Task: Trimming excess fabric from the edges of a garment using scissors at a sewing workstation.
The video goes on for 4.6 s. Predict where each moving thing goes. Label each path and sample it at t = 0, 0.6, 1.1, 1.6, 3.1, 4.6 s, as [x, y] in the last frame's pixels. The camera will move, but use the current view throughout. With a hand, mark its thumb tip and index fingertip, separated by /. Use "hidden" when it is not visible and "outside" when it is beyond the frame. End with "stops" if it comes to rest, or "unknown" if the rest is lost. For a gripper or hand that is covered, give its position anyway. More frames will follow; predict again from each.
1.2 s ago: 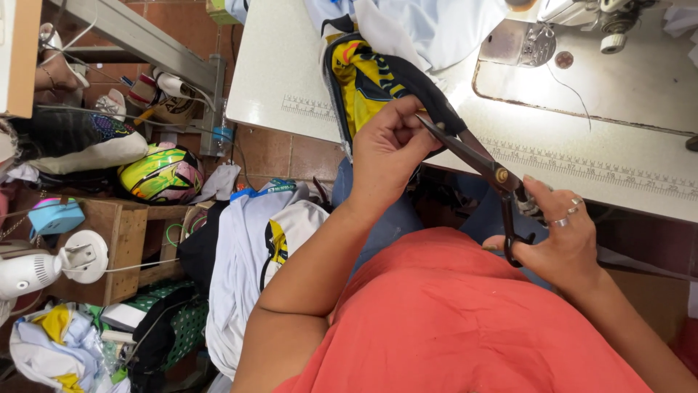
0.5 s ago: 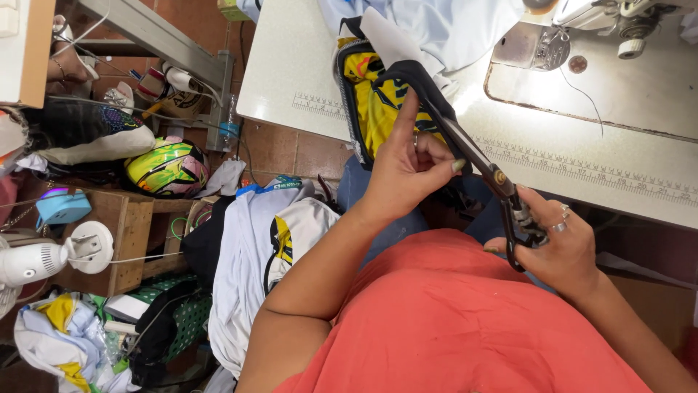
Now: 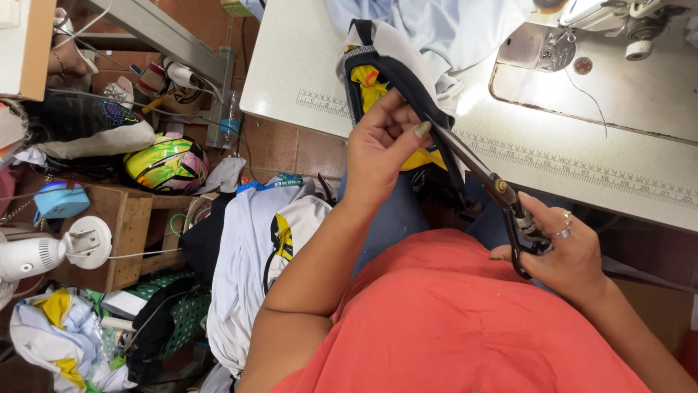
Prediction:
large black-handled tailor's scissors: [501, 186] [491, 174] [491, 168] [522, 173] [495, 181] [493, 168]
white and yellow jersey with black trim: [412, 63] [411, 64] [409, 68] [411, 75] [420, 80] [425, 76]
left hand: [426, 129]/[414, 89] [441, 155]/[419, 96] [446, 178]/[424, 94] [436, 193]/[455, 127] [420, 136]/[413, 113] [408, 102]/[406, 85]
right hand: [492, 251]/[527, 196] [478, 244]/[517, 185] [480, 240]/[518, 179] [511, 240]/[541, 186] [489, 250]/[525, 189] [487, 234]/[521, 179]

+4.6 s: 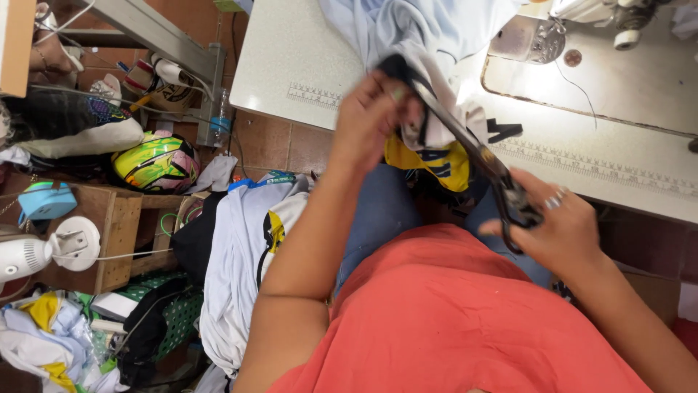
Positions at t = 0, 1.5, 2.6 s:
large black-handled tailor's scissors: [489, 162] [502, 186] [501, 174]
left hand: [403, 95]/[400, 78] [434, 126]/[412, 72] [412, 76]/[421, 84]
right hand: [483, 228]/[517, 172] [501, 262]/[525, 199] [492, 239]/[523, 186]

